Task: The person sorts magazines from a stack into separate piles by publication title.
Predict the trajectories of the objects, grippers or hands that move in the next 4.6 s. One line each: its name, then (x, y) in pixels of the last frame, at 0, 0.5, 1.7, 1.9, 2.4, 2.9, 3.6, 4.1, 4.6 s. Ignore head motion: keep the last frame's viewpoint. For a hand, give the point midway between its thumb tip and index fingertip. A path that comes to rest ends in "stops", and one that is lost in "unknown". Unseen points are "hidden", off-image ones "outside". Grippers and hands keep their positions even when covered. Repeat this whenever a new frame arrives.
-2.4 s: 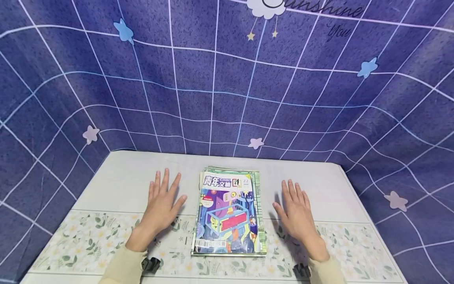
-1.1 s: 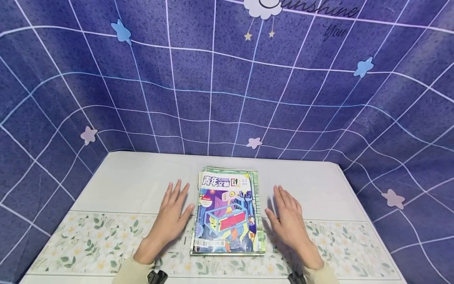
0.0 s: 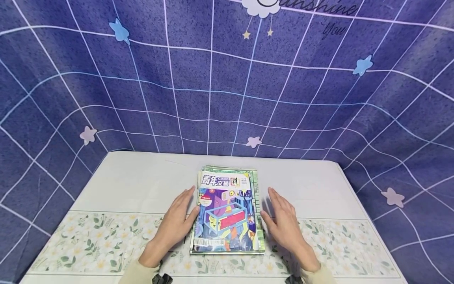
left hand: (191, 196) (193, 198) (194, 200) (194, 200) (195, 201) (197, 202) (196, 203) (198, 205) (198, 208)
right hand: (261, 200) (258, 201) (250, 207) (250, 207) (250, 208) stops

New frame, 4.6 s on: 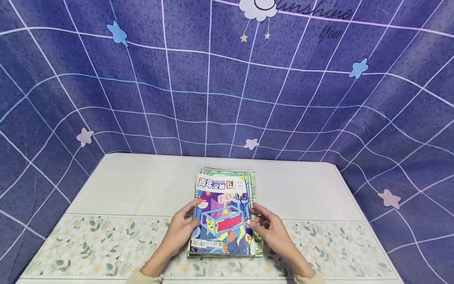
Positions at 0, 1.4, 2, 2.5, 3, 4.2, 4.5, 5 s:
purple and blue illustrated magazine: (221, 212) (221, 211) (221, 211) (224, 211) (229, 209) (251, 206) (256, 206) (266, 205)
left hand: (196, 210) (194, 209) (195, 210) (197, 210) (204, 209) (225, 210) (229, 209) (239, 210)
right hand: (246, 213) (245, 214) (243, 216) (245, 216) (252, 214) (274, 212) (278, 212) (289, 211)

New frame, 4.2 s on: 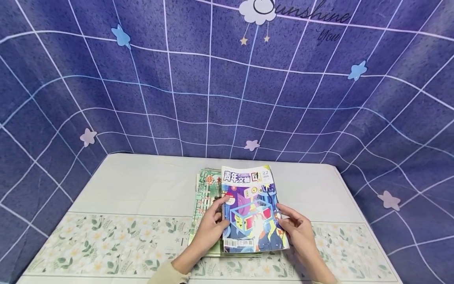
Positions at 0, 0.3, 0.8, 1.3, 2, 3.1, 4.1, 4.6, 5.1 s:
purple and blue illustrated magazine: (251, 207) (256, 206) (266, 206) (273, 206) (280, 205) (293, 206) (298, 205) (299, 206) (299, 209)
left hand: (225, 210) (228, 209) (239, 210) (244, 212) (251, 212) (262, 212) (270, 213) (273, 213) (276, 215)
right hand: (273, 213) (278, 213) (289, 212) (295, 212) (303, 212) (316, 213) (320, 212) stops

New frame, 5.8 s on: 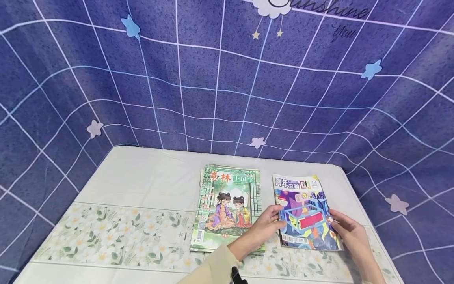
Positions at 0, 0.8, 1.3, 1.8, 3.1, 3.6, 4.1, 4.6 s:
left hand: (281, 215) (281, 215) (279, 214) (273, 213) (241, 207) (235, 208) (227, 208) (215, 204)
right hand: (325, 217) (325, 219) (328, 216) (325, 212) (300, 213) (292, 214) (283, 216) (276, 216)

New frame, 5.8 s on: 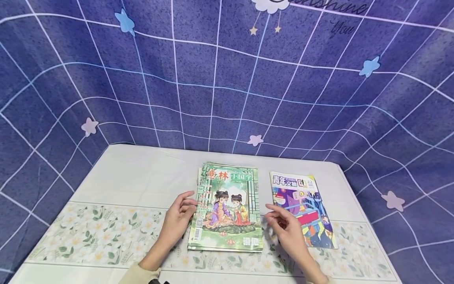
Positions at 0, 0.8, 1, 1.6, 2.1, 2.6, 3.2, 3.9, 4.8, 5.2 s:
left hand: (190, 198) (188, 201) (188, 202) (189, 203) (191, 204) (195, 206) (198, 206) (197, 205) (199, 208) (199, 208)
right hand: (263, 213) (259, 215) (258, 216) (257, 217) (257, 215) (257, 214) (257, 215) (256, 213) (249, 214) (250, 215)

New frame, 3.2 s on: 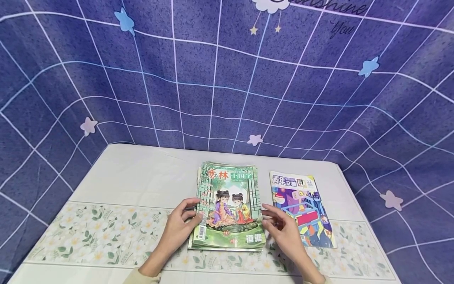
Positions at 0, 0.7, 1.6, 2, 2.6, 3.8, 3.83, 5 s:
green magazine with two girls on the cover: (229, 204) (229, 204) (229, 204) (228, 203) (229, 203) (220, 201) (219, 200) (201, 197)
left hand: (197, 206) (196, 205) (198, 208) (199, 208) (197, 208) (186, 206) (186, 205) (165, 200)
right hand: (257, 214) (255, 213) (249, 214) (250, 214) (251, 214) (241, 213) (241, 213) (221, 212)

